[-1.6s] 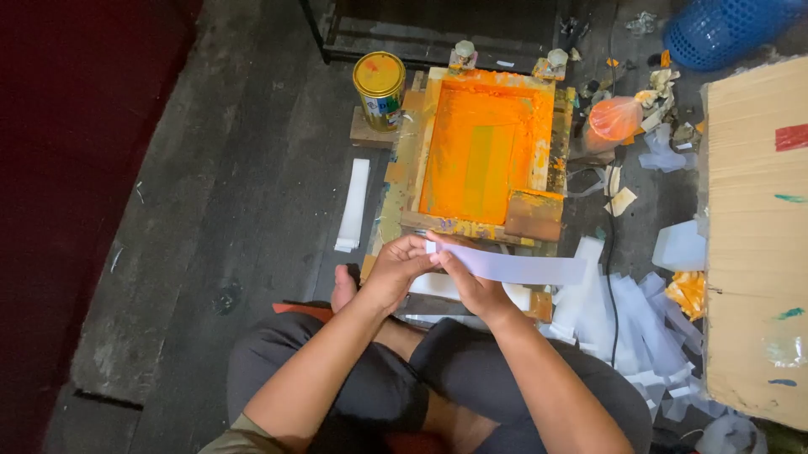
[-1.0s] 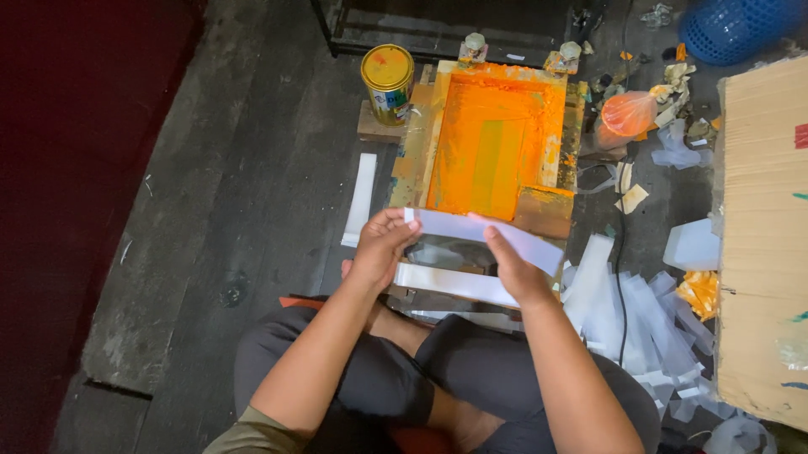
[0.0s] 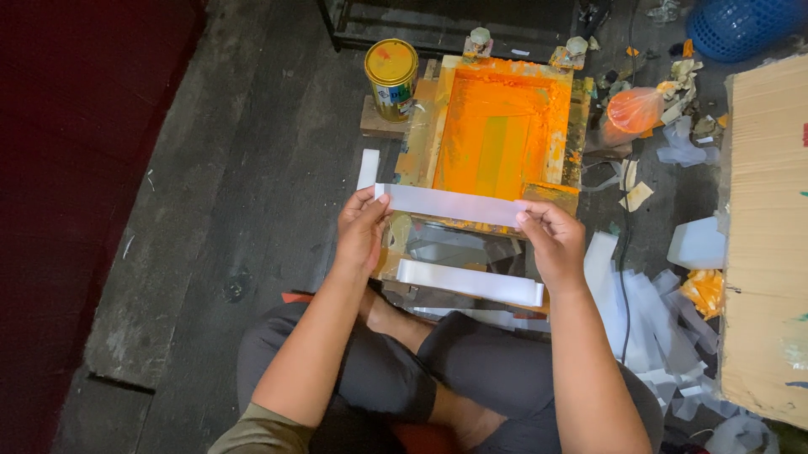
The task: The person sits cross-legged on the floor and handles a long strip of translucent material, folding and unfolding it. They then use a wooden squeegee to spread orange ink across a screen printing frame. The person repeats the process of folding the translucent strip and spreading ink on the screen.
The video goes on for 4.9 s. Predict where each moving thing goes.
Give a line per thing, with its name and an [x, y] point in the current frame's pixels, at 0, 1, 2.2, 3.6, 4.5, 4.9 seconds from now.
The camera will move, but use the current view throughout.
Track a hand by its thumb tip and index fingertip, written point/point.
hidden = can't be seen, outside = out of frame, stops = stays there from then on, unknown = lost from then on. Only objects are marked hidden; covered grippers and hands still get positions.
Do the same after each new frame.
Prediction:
translucent white plastic strip: [452, 206] [407, 241] [465, 206] [485, 215] [539, 296] [503, 265]
left hand: [385, 198]/[379, 190] [457, 239]/[453, 230] [395, 209]/[394, 209] [413, 217]/[409, 203] [468, 288]/[460, 269] [428, 257]/[421, 240]
right hand: [520, 216]/[519, 206] [458, 243]/[459, 234] [538, 212]/[540, 213] [510, 226]/[496, 189] [491, 288]/[467, 244] [532, 265]/[503, 221]

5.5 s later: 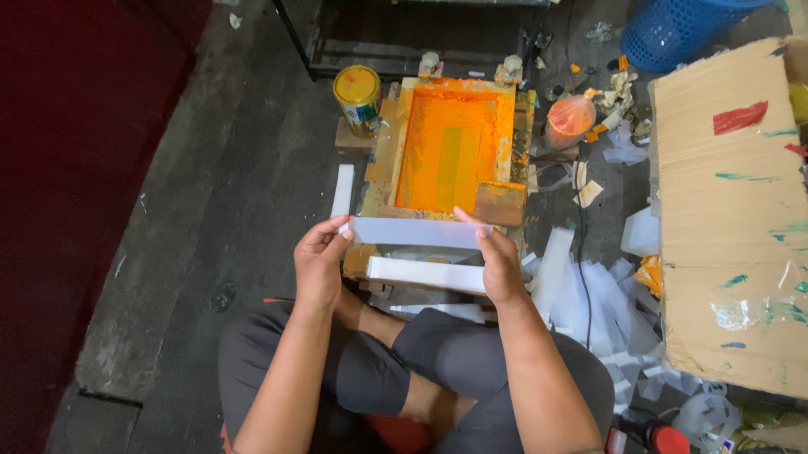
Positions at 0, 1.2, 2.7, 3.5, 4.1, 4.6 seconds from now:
translucent white plastic strip: [419, 232] [388, 241] [404, 243] [412, 248] [384, 260] [342, 226]
left hand: [351, 233]/[344, 217] [385, 240]/[404, 210] [396, 228]/[423, 219] [349, 247]/[367, 238] [329, 276]/[326, 260] [304, 258]/[305, 248]
right hand: [481, 228]/[461, 208] [454, 243]/[449, 230] [469, 239]/[468, 227] [478, 232]/[479, 221] [442, 240]/[443, 225] [378, 195]/[373, 187]

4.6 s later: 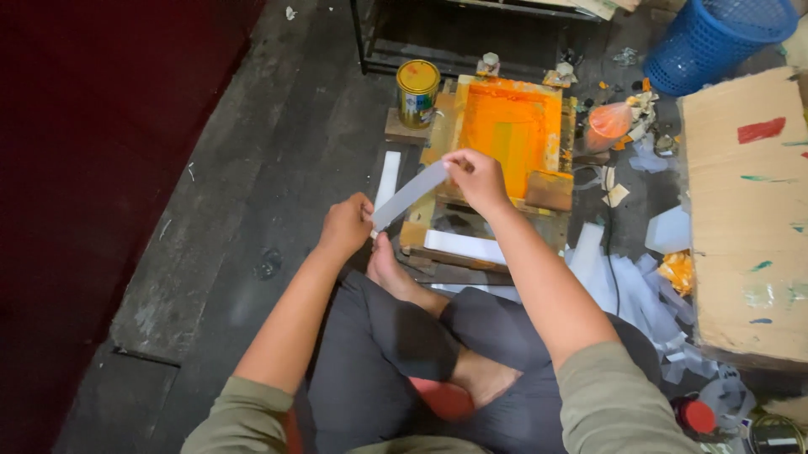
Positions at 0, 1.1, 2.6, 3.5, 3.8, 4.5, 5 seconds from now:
translucent white plastic strip: [410, 194] [390, 189] stops
left hand: [367, 224]/[369, 214] [390, 222]/[385, 218] [396, 215]/[393, 198] [459, 263]/[458, 211] [457, 269]/[463, 228] [454, 260]/[452, 235] [452, 258]/[449, 236]
right hand: [449, 166]/[445, 159] [396, 150]/[392, 149] [380, 156]/[384, 150] [540, 239]/[539, 221] [528, 252]/[525, 229] [516, 269]/[509, 246] [517, 269]/[510, 247]

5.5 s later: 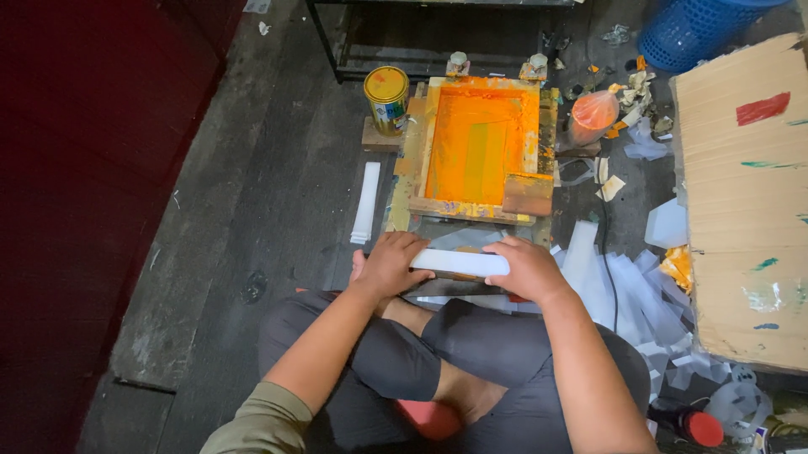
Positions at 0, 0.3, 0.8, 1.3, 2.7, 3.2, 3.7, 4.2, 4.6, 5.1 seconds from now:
translucent white plastic strip: [460, 262] [459, 262] [460, 261] [463, 250] [499, 243] [514, 247] [494, 232] [460, 209] [454, 201] [453, 202]
left hand: [432, 275]/[428, 242] [430, 272]/[429, 248] [431, 272]/[429, 247] [431, 260]/[429, 234] [444, 226]/[437, 214] [450, 232]/[447, 218] [433, 221]/[430, 209] [399, 201]/[395, 193] [395, 197]/[392, 188] [394, 197]/[391, 188]
right hand: [489, 281]/[485, 254] [494, 277]/[489, 255] [495, 276]/[490, 256] [501, 265]/[499, 235] [460, 233]/[452, 216] [453, 231]/[449, 215] [470, 226]/[465, 214] [494, 213]/[489, 206] [509, 202]/[500, 194] [509, 208]/[508, 197]

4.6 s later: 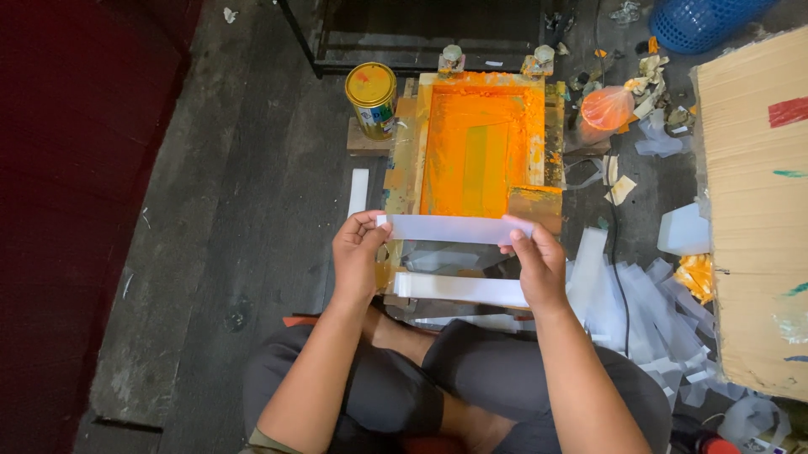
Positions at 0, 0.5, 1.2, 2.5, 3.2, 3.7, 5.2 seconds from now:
translucent white plastic strip: [454, 230] [453, 230] [419, 248] [459, 233] [462, 230] [466, 225] [473, 228]
left hand: [387, 227]/[383, 216] [386, 226]/[382, 215] [435, 247]/[439, 224] [405, 222]/[410, 231] [403, 223]/[399, 218] [396, 226]/[396, 218] [407, 229]/[400, 214]
right hand: [516, 230]/[506, 219] [516, 236]/[514, 221] [489, 249]/[486, 234] [536, 235]/[533, 226] [537, 233]/[535, 225] [539, 234]/[535, 227] [537, 235]/[555, 211]

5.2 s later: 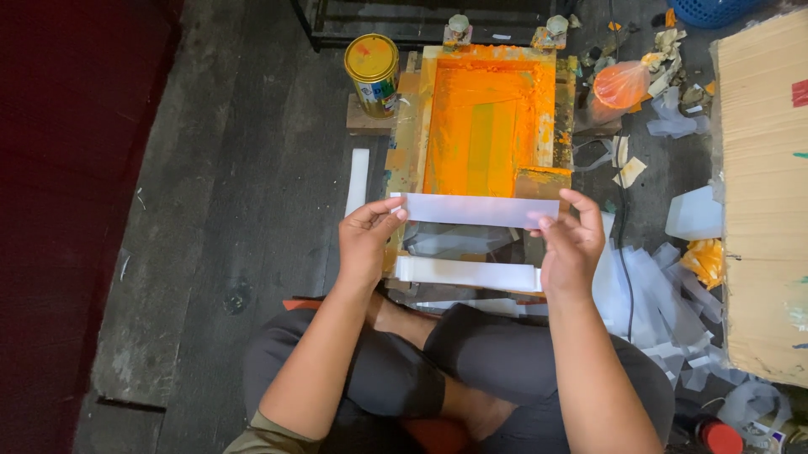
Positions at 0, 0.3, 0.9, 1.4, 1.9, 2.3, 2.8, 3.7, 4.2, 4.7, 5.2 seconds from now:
translucent white plastic strip: [476, 211] [484, 218] [517, 251] [518, 262] [518, 258] [508, 252] [468, 235] [448, 215] [442, 213] [408, 241] [411, 246]
left hand: [407, 211]/[401, 196] [411, 218]/[405, 202] [454, 253]/[454, 232] [472, 279]/[478, 259] [461, 256]/[464, 250] [421, 215]/[437, 231] [372, 202]/[394, 216] [386, 210]/[376, 195] [376, 210]/[392, 176] [450, 242]/[461, 215] [458, 252]/[469, 256]
right hand: [543, 219]/[562, 194] [549, 234]/[540, 193] [497, 252]/[486, 205] [476, 260]/[458, 222] [486, 251]/[462, 225] [497, 245]/[471, 220] [515, 236]/[490, 211] [512, 221]/[510, 210] [513, 222]/[509, 209] [473, 244]/[468, 227] [455, 262]/[452, 239]

